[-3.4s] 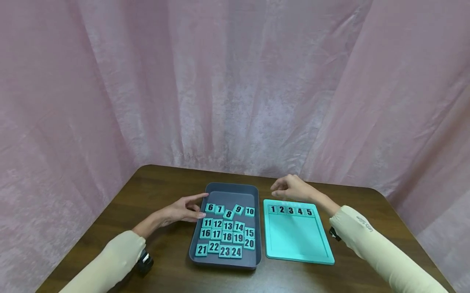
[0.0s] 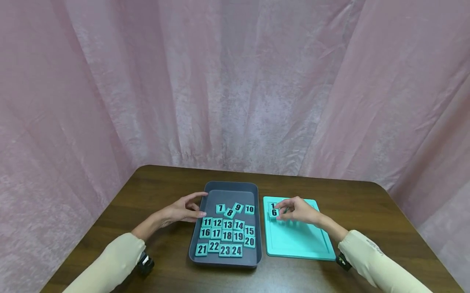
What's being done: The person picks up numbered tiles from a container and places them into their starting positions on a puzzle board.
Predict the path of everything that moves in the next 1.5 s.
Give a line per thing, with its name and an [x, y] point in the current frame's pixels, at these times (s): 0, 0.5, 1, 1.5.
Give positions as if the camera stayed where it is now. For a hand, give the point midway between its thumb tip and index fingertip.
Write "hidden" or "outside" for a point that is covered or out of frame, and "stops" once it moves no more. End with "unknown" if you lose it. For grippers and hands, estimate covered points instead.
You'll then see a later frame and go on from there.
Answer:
right hand: [274, 214] [274, 216] [273, 213] [268, 203]

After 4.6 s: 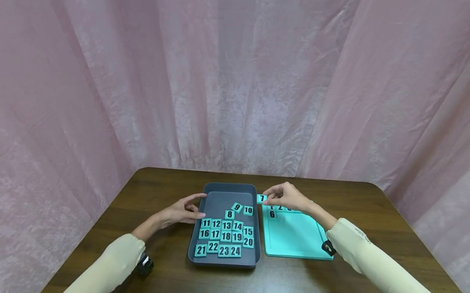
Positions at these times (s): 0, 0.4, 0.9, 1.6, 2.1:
teal number 7 tile: [262, 199] [275, 210] [282, 215] stops
right hand: [261, 200] [274, 211] [281, 214] [280, 214] [259, 199]

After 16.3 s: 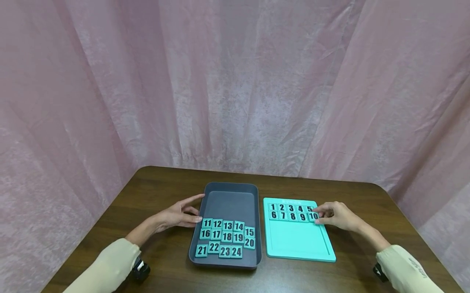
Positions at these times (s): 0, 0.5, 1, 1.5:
right hand: [310, 216] [311, 217] [300, 207] [250, 199]

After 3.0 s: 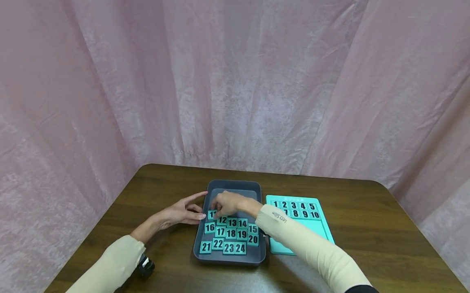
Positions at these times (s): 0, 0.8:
teal number 11 tile: [212, 215] [224, 208]
right hand: [210, 214] [222, 207]

